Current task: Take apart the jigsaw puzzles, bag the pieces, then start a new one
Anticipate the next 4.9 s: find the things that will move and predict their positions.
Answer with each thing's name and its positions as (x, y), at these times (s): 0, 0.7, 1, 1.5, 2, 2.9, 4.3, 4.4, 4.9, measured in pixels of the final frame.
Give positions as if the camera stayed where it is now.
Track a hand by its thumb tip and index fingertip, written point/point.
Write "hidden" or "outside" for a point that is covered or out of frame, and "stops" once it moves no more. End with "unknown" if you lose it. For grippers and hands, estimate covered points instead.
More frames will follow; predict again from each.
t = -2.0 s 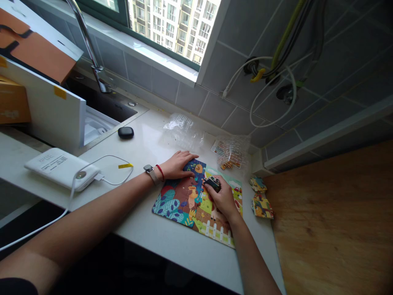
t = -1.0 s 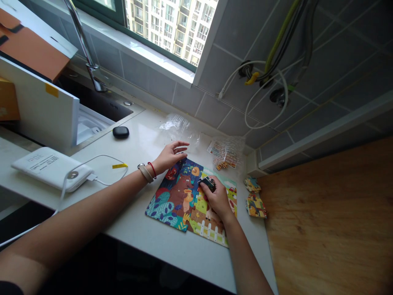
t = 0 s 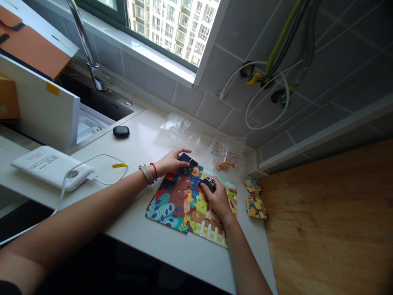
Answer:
stack of dark puzzle pieces: (209, 184) (207, 179) (207, 177) (204, 178) (204, 178) (212, 176) (203, 186) stops
left hand: (191, 166)/(192, 153) (201, 177)/(206, 170) (200, 175)/(208, 168) (192, 182)/(212, 169) (195, 185)/(211, 166) (200, 171)/(200, 174) (198, 184)/(196, 188) (198, 184)/(197, 187) (198, 185)/(199, 186)
right hand: (202, 182)/(204, 182) (201, 182)/(204, 171) (203, 181)/(206, 172) (201, 180)/(203, 173) (202, 182)/(204, 176) (212, 179)/(214, 176) (196, 189)/(198, 176) (198, 189)/(202, 173) (202, 190)/(201, 172)

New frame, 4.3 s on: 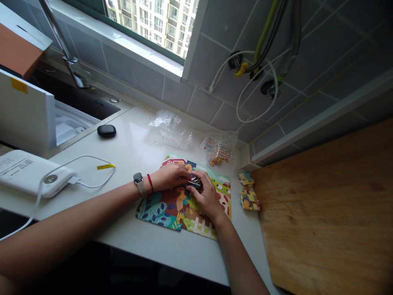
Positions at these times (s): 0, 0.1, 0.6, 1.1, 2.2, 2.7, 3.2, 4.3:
stack of dark puzzle pieces: (195, 183) (198, 182) (197, 182) (197, 187) (208, 183) (208, 183) (207, 183) (203, 183)
left hand: (190, 181)/(188, 184) (190, 180)/(190, 184) (191, 182)/(192, 183) (191, 187)/(188, 190) (189, 175)/(197, 162) (193, 170)/(194, 167) (197, 175)/(192, 173) (199, 175)/(188, 173)
right hand: (188, 186)/(190, 172) (190, 185)/(194, 169) (195, 186)/(193, 168) (187, 185)/(188, 182) (201, 177)/(203, 181) (201, 176)/(202, 174) (200, 176)/(202, 173) (196, 179)/(200, 165)

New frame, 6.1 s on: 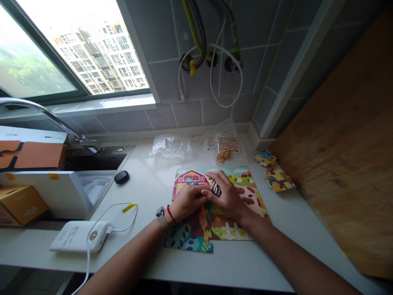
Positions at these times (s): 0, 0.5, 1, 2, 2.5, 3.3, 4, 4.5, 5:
stack of dark puzzle pieces: (216, 188) (221, 184) (218, 185) (214, 185) (219, 185) (217, 184) (218, 186) (218, 182) (219, 176)
left hand: (209, 195)/(207, 200) (203, 184)/(201, 176) (210, 191)/(208, 184) (211, 193)/(213, 177) (212, 192)/(211, 186) (209, 190)/(213, 177) (206, 189)/(207, 173) (193, 190)/(193, 174) unknown
right hand: (205, 189)/(203, 174) (210, 181)/(215, 186) unknown

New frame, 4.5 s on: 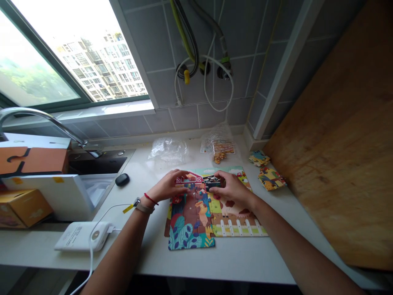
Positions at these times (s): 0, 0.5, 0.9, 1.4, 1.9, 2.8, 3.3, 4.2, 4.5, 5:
stack of dark puzzle pieces: (213, 182) (215, 176) stops
handful of jungle puzzle pieces: (189, 184) (190, 185) (190, 186) (190, 190) (188, 197) (179, 199) (177, 199) (178, 215) (178, 218) (174, 220)
right hand: (209, 189)/(212, 181) (210, 183)/(213, 175) stops

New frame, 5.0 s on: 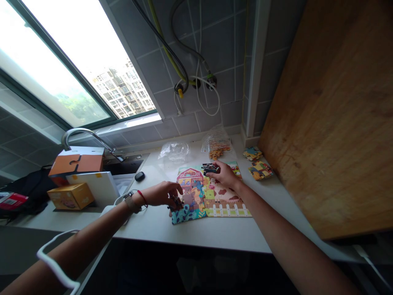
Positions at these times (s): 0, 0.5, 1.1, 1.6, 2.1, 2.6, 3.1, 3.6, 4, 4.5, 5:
handful of jungle puzzle pieces: (176, 203) (179, 217) (186, 212) (189, 214) (191, 196) (196, 183) (196, 184) (198, 194) (198, 192) (199, 192) (188, 194)
left hand: (175, 209)/(182, 198) (175, 220)/(183, 205) (185, 217)/(191, 206) (186, 216)/(194, 200) (191, 197)/(195, 185) (194, 192)/(199, 174) (192, 191)/(194, 181) (196, 200)/(197, 190) (198, 200)/(198, 188) (199, 198)/(199, 190) (189, 199)/(189, 192)

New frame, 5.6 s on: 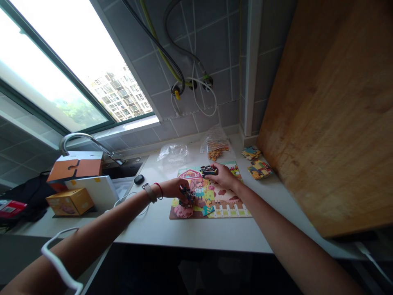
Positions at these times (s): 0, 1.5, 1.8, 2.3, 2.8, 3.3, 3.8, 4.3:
stack of dark puzzle pieces: (209, 171) (209, 171) (208, 174) (204, 176) (202, 175) (201, 175) (201, 177) (203, 178)
handful of jungle puzzle pieces: (187, 198) (204, 196) (198, 178) hidden hidden hidden hidden hidden
left hand: (187, 205)/(187, 193) (205, 204)/(202, 191) (204, 184)/(201, 175) (201, 183)/(202, 169) (203, 181)/(200, 162) (197, 181)/(196, 162) (204, 185)/(195, 162) (208, 184)/(202, 166)
right hand: (205, 177)/(208, 170) (205, 178)/(208, 171) (208, 179)/(207, 173) (210, 179)/(203, 170) (208, 182)/(201, 168) (202, 182)/(201, 171) (203, 185)/(200, 168) (207, 186)/(200, 167)

